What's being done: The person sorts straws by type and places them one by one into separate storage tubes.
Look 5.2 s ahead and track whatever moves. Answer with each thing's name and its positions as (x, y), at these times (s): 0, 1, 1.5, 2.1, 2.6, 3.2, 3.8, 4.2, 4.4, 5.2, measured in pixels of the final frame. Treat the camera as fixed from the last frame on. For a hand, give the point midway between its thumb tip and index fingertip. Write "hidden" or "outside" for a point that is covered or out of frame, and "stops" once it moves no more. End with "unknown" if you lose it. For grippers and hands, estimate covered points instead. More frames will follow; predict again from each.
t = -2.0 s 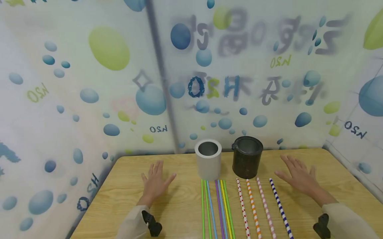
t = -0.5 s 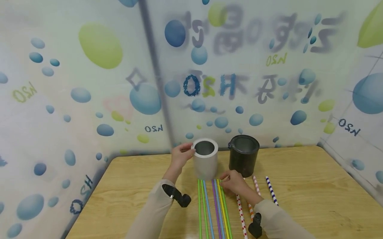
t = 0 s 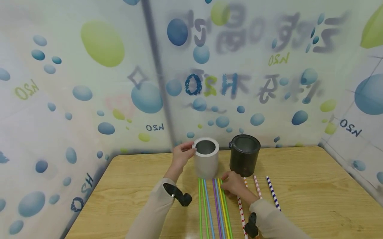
green plastic straw: (226, 208) (227, 209) (228, 208) (226, 195) (228, 174) (221, 144) (210, 121) (207, 130) (207, 138) (203, 147)
right hand: (219, 184) (219, 185) (219, 184) (218, 169) (219, 148) (213, 121) (204, 100) (201, 110) (201, 118) (199, 135)

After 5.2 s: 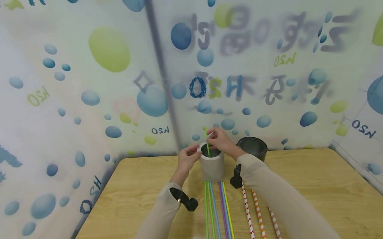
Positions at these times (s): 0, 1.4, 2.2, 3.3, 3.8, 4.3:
right hand: (204, 137) (201, 141) (206, 143) (221, 175) (221, 185) (220, 187)

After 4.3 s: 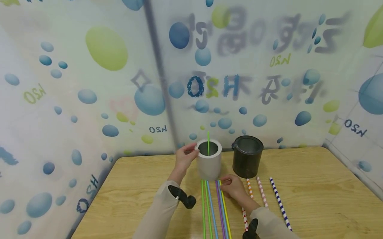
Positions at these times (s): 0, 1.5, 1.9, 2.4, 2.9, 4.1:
yellow plastic straw: (225, 210) (227, 209) (226, 209) (229, 207) (229, 197) (221, 142)
right hand: (217, 185) (218, 185) (218, 185) (219, 181) (220, 169) (213, 119)

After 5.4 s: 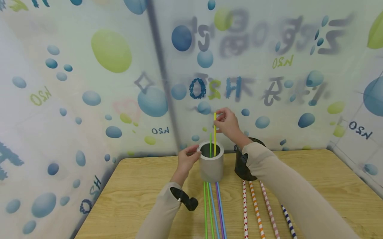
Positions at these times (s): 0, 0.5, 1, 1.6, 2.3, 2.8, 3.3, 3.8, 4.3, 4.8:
yellow plastic straw: (215, 138) (215, 148) (214, 150) stops
right hand: (212, 117) (212, 130) (211, 134) (209, 136) (210, 136) (210, 135) (214, 144) (221, 160) (222, 177) (219, 186)

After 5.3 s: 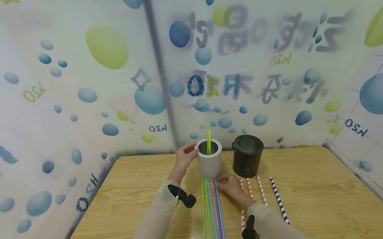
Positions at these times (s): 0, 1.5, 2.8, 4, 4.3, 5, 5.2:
light blue plastic straw: (220, 210) (219, 209) (224, 206) (226, 174) (224, 159) (220, 135) (218, 129)
right hand: (214, 185) (214, 184) (216, 181) (216, 146) (216, 132) (216, 110) (215, 104)

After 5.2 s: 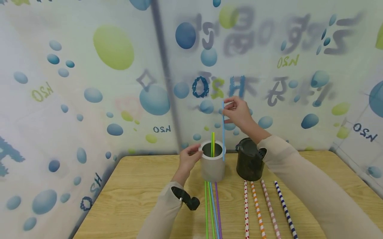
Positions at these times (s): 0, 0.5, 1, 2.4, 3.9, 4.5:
light blue plastic straw: (223, 131) (220, 129) (220, 139) (216, 150) stops
right hand: (220, 106) (218, 104) (217, 118) (213, 137) (220, 151) (222, 166)

